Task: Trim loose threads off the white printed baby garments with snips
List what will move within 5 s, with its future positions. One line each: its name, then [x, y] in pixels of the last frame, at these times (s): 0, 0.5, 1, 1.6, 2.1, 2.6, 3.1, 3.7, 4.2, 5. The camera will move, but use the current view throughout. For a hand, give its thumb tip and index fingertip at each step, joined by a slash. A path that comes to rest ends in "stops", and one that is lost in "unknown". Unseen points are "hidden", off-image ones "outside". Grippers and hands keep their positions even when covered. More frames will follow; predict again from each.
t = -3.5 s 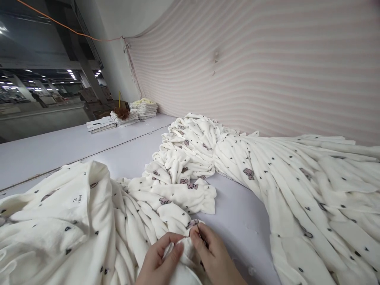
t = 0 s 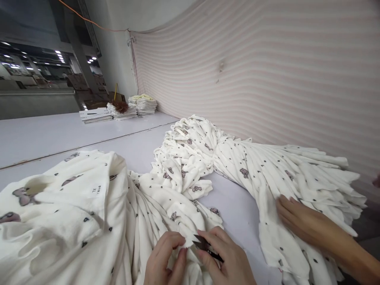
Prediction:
black thread snips: [207, 247] [182, 262] [184, 280] [206, 265] [175, 260] [181, 240] [195, 251] [205, 236] [212, 243] [215, 213]
white printed baby garment: [185, 226] [164, 236] [166, 246] [170, 264] [162, 235] [166, 234] [177, 232] [188, 226] [192, 223] [199, 214]
left hand: [181, 245]/[186, 247] [155, 253]/[161, 253] [157, 264]/[165, 264] [162, 258]/[164, 265] [157, 248]/[162, 246] [168, 246]/[172, 242] [179, 245]/[180, 243] [200, 242]/[197, 245] [207, 240]/[201, 244] [201, 221]/[201, 216]
right hand: [201, 247]/[195, 235] [174, 265]/[169, 250] [172, 278]/[170, 258] [187, 253]/[185, 268] [166, 253]/[161, 242] [173, 229]/[173, 240] [187, 248]/[181, 240] [201, 233]/[196, 234] [203, 239]/[198, 242] [209, 208]/[205, 217]

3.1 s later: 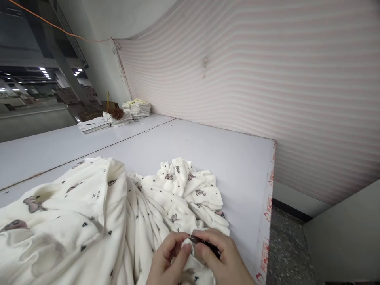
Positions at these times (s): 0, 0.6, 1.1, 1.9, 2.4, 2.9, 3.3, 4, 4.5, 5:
black thread snips: [206, 245] [214, 229] [223, 236] [222, 206] [222, 222] [221, 212] [210, 211] [211, 211] [212, 208] [220, 196]
white printed baby garment: [185, 230] [197, 222] [200, 218] [206, 209] [204, 204] [203, 203] [195, 201] [195, 200] [195, 202] [200, 199]
left hand: [189, 242]/[191, 240] [211, 236]/[208, 239] [217, 233]/[212, 239] [209, 216]/[209, 211] [201, 199]/[197, 203] [206, 212]/[205, 216] [200, 204]/[197, 210] [200, 206]/[199, 212] [199, 218]/[203, 215] [197, 218]/[201, 213]
right hand: [198, 244]/[191, 237] [210, 227]/[206, 229] [213, 233]/[209, 236] [215, 201]/[213, 211] [213, 222]/[211, 220] [211, 206]/[213, 215] [207, 212]/[201, 206] [205, 212]/[200, 207] [210, 211]/[204, 202] [214, 194]/[212, 194]

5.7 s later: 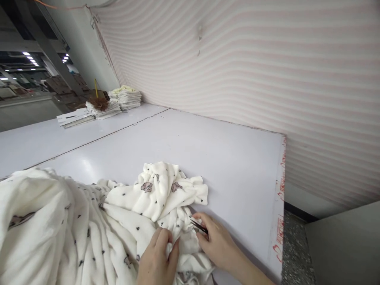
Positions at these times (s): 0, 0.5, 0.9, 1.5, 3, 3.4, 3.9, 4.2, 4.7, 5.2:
black thread snips: [199, 227] [213, 214] [210, 244] [206, 239] [206, 195] [210, 208] [211, 238] [207, 207] [212, 226] [210, 221]
white printed baby garment: [180, 228] [186, 229] [181, 234] [179, 226] [179, 230] [183, 224] [185, 218] [187, 219] [182, 223] [183, 211]
left hand: [173, 238]/[172, 248] [167, 242]/[165, 260] [162, 235]/[160, 244] [186, 247]/[194, 248] [179, 236]/[186, 239] [179, 237]/[183, 229] [183, 233]/[185, 232] [176, 241]/[178, 243] [167, 226]/[168, 230] [169, 230]/[189, 210]
right hand: [201, 234]/[192, 217] [205, 211]/[206, 219] [205, 239]/[201, 237] [193, 234]/[196, 248] [202, 199]/[202, 193] [205, 207]/[202, 205] [201, 233]/[197, 232] [204, 208]/[200, 208] [203, 222]/[197, 221] [199, 217]/[200, 227]

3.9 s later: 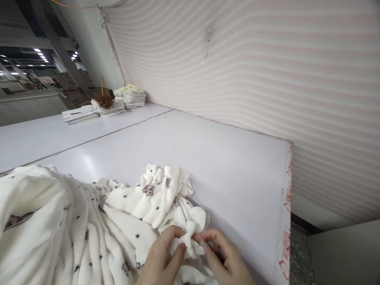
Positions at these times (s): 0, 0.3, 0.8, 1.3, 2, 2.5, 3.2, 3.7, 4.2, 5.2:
black thread snips: [214, 249] [210, 215] [215, 236] [213, 231] [211, 249] [207, 250] [202, 243] [203, 199] [219, 194] [209, 216]
white printed baby garment: [187, 226] [189, 227] [183, 231] [185, 218] [182, 231] [182, 232] [179, 233] [168, 216] [172, 218] [181, 223]
left hand: [185, 241]/[186, 241] [178, 250]/[179, 253] [168, 233]/[169, 238] [170, 237]/[192, 218] [179, 244]/[183, 248] [179, 244]/[183, 246] [182, 234]/[188, 235] [193, 254]/[194, 259] unknown
right hand: [204, 243]/[199, 242] [207, 216]/[202, 216] [206, 231]/[199, 229] [203, 227]/[203, 237] [201, 248]/[194, 242] [197, 253]/[188, 246] [197, 245]/[192, 232] [195, 204]/[194, 196] [209, 194]/[203, 190] [198, 217]/[202, 225]

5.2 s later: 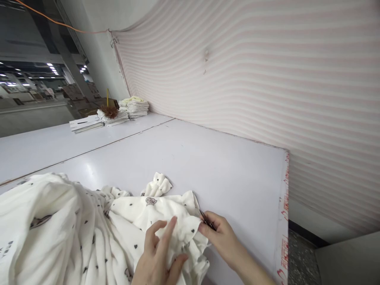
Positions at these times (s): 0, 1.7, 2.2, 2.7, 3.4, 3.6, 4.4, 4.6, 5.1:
black thread snips: [208, 222] [210, 244] [201, 210] [200, 207] [203, 217] [183, 229] [182, 243] [192, 223] [188, 235]
white printed baby garment: [181, 228] [179, 238] [167, 224] [176, 223] [174, 231] [162, 235] [161, 235] [167, 238] [164, 237]
left hand: [178, 247]/[178, 222] [180, 259]/[186, 259] unknown
right hand: [197, 223]/[201, 230] [193, 249]/[191, 226] [199, 213]/[191, 201] [193, 206]/[198, 217] [191, 211]/[190, 215] [176, 236]/[169, 225] [182, 235]/[176, 234] [182, 222]/[183, 230] [177, 235]/[173, 230]

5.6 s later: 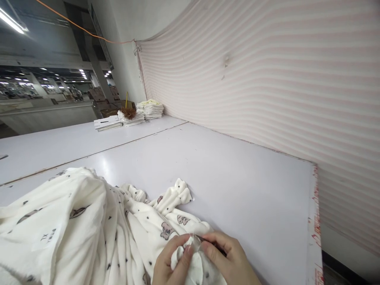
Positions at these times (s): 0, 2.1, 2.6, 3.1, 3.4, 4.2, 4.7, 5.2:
black thread snips: [214, 246] [200, 229] [200, 219] [206, 221] [195, 230] [185, 246] [195, 239] [189, 252]
white printed baby garment: [187, 249] [176, 229] [176, 233] [175, 239] [170, 239] [162, 236] stops
right hand: [201, 242]/[196, 244] [195, 233]/[190, 219] [196, 218]/[192, 221] [196, 218]/[194, 220] [185, 232]/[184, 236] [174, 251]/[166, 249] [178, 240]/[183, 249] [175, 258]/[174, 266]

